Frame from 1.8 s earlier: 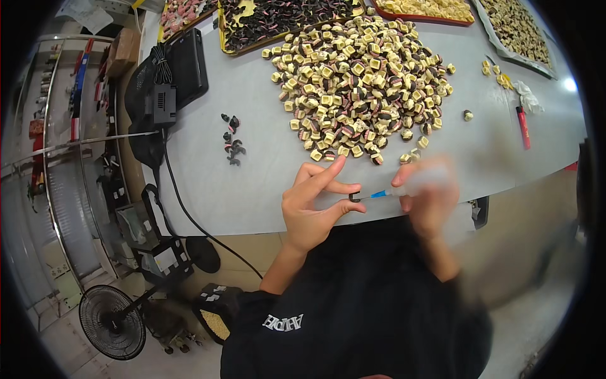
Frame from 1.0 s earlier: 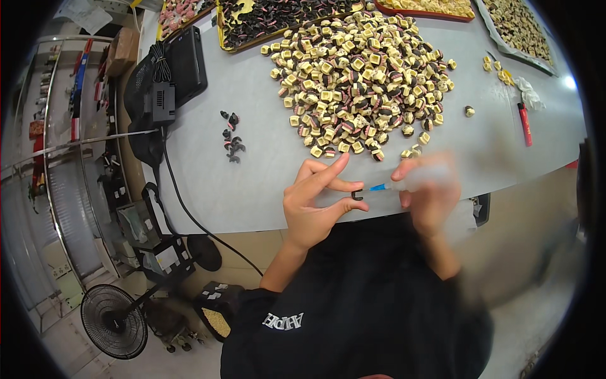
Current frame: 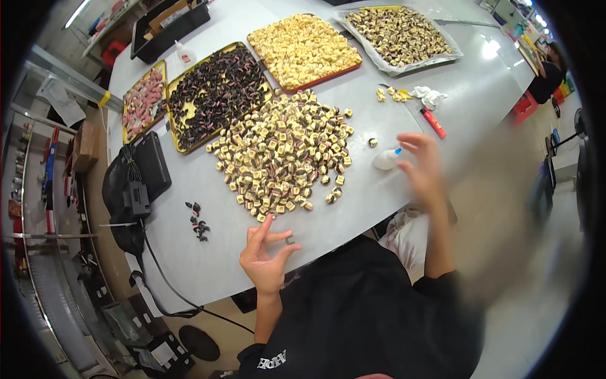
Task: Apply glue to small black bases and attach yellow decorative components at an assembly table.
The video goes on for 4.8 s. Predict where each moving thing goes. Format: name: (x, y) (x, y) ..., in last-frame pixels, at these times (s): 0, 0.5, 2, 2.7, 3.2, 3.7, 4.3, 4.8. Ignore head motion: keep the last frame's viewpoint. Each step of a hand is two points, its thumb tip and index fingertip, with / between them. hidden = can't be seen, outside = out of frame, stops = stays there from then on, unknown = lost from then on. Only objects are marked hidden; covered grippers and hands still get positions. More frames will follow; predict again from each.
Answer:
small black base: (290, 241) (284, 239) (300, 252) (300, 246) (298, 246) (310, 248) (296, 251) (291, 251)
yellow decorative piece: hidden (396, 96) (307, 248) (303, 246) (304, 247) (308, 252) (300, 247) (294, 248)
left hand: (298, 244)/(270, 213) (294, 243)/(263, 213) (308, 253)/(290, 232) (306, 248)/(295, 234) (307, 253)/(288, 238) (309, 253)/(300, 243) (302, 252)/(291, 243) (298, 248)/(287, 245)
right hand: (400, 155)/(410, 138) (405, 103)/(405, 97) (310, 246)/(302, 230) (303, 251)/(294, 235) (307, 253)/(294, 245) (312, 263)/(299, 249) (307, 251)/(295, 243) (300, 248)/(287, 246)

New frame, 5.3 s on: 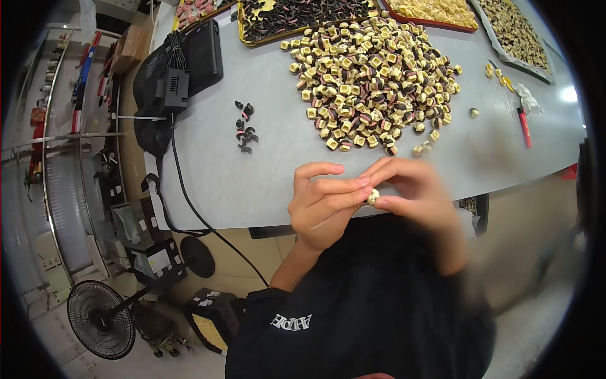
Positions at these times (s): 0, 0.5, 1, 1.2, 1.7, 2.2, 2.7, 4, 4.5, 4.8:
glue bottle with blue nozzle: (484, 137) (484, 137) (484, 137) (484, 137) (484, 137) (484, 137) (484, 137) (481, 134) (492, 146) (472, 148)
small black base: (369, 197) (394, 189) (383, 215) (377, 195) (359, 143) hidden hidden hidden hidden hidden
yellow decorative piece: (373, 197) (392, 192) (381, 218) (376, 198) (361, 146) hidden hidden hidden hidden hidden
small black base: hidden hidden hidden hidden hidden hidden hidden hidden (305, 164) (322, 187)
left hand: (367, 192)/(367, 187) (369, 202)/(360, 188) (376, 216)/(377, 211) (378, 215)/(379, 211) (322, 189)/(313, 171) (253, 156)/(243, 142) (250, 155)/(246, 153) (297, 165)/(299, 153) (315, 170)/(308, 151) (335, 192)/(318, 164)
right hand: (376, 203)/(367, 185) (384, 199)/(381, 183) (378, 222)/(376, 205) (375, 223)/(374, 203) (364, 161)/(353, 140) (486, 150)/(491, 130) (505, 170)/(517, 163) (477, 139)/(483, 122) (490, 147)/(498, 129) (471, 162)/(473, 139)

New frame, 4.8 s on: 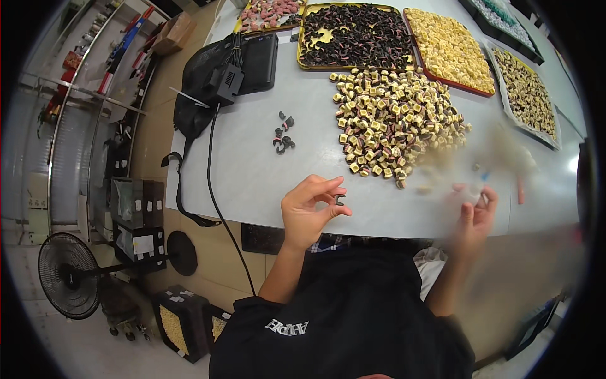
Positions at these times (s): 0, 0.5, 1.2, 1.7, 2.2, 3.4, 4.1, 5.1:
glue bottle with blue nozzle: (470, 192) (415, 201) (411, 201) (412, 205) (410, 206) (413, 204) (416, 202) (495, 184)
small black base: (340, 200) (352, 214) (350, 210) (352, 216) (353, 218) (356, 218) (352, 215) (340, 210)
left hand: (349, 208)/(342, 179) (357, 219)/(358, 188) (357, 217)/(353, 199) (359, 228)/(355, 206) (359, 231)/(356, 206) (361, 233)/(357, 205) (359, 227)/(355, 204) (341, 209)/(343, 199)
right hand: (467, 203)/(471, 186) (432, 198)/(418, 186) (430, 200)/(417, 187) (425, 203)/(414, 191) (419, 202)/(410, 193) (423, 204)/(416, 192) (425, 203)/(418, 194) (495, 191)/(508, 188)

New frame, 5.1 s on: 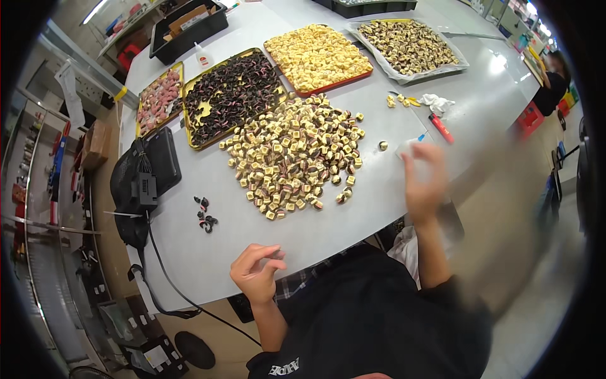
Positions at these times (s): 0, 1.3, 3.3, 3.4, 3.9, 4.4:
small black base: (280, 256) (286, 257) (282, 254) (274, 254) (264, 250) (259, 255)
yellow decorative piece: (383, 145) hidden (285, 251) (277, 251) (269, 246) (262, 250)
left hand: (281, 254)/(276, 246) (296, 263)/(282, 249) (288, 258)/(277, 246) (282, 258)/(273, 245) (275, 250)/(266, 234) (270, 249)/(267, 241)
right hand: (414, 155)/(425, 143) (384, 152)/(385, 136) (291, 257)/(287, 252) (290, 256)/(284, 251) (288, 252)/(281, 249) (294, 247)/(287, 238)

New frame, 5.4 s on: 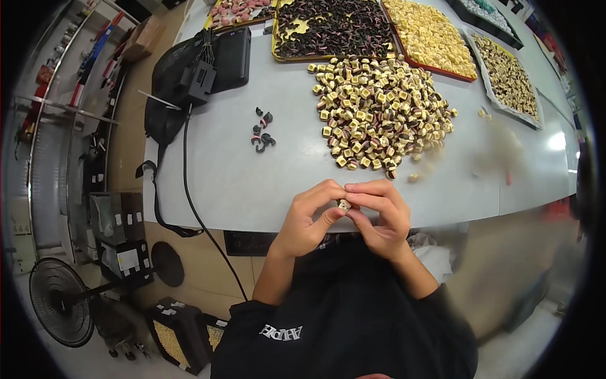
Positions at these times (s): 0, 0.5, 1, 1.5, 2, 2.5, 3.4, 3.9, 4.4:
glue bottle with blue nozzle: (485, 169) (485, 169) (485, 169) (485, 169) (485, 169) (482, 173) (411, 188) (409, 191) hidden
small black base: (342, 207) (348, 201) (369, 183) hidden hidden hidden hidden hidden hidden
yellow decorative piece: (345, 204) (350, 199) (372, 181) hidden hidden hidden hidden hidden hidden
small black base: hidden hidden hidden (261, 147) (272, 155) (310, 177) (351, 205) (353, 208) (352, 210)
left hand: (348, 208)/(349, 200) (338, 191)/(346, 191) (293, 178)/(298, 170) (264, 155)/(258, 145) (275, 162)/(271, 157) (309, 184)/(305, 167) (347, 207)/(326, 196) (356, 213)/(323, 200) (353, 213)/(325, 202)
right hand: (348, 211)/(351, 195) (351, 206)/(354, 190) (368, 187)/(372, 171) (396, 124)/(403, 97) (486, 190)/(501, 184) (479, 166)/(490, 158) (431, 184)/(415, 175) (423, 188)/(411, 179) unknown

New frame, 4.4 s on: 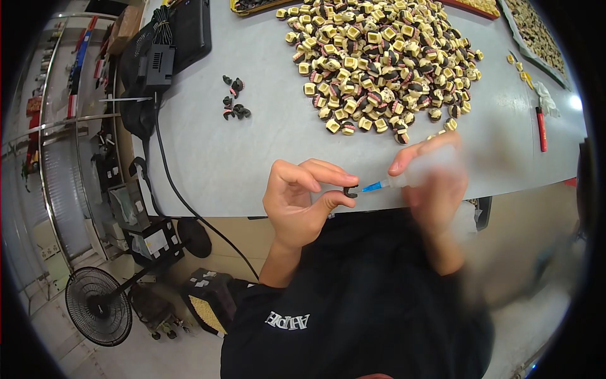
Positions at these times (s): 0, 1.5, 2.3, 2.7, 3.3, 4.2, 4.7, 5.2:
glue bottle with blue nozzle: hidden (428, 166) (522, 135) (510, 134) stops
small black base: (349, 191) (348, 189) (331, 183) (332, 178) (328, 179) (344, 196) (388, 152) (409, 116)
yellow decorative piece: hidden hidden (533, 80) (533, 80) (560, 162) (355, 195) (391, 157) (411, 119)
left hand: (352, 193)/(313, 185) (353, 195)/(310, 186) (337, 193)/(295, 173) (338, 185)/(299, 172) (333, 183)/(297, 175) (350, 201)/(319, 193) (331, 195)/(314, 173) (320, 182)/(314, 172)

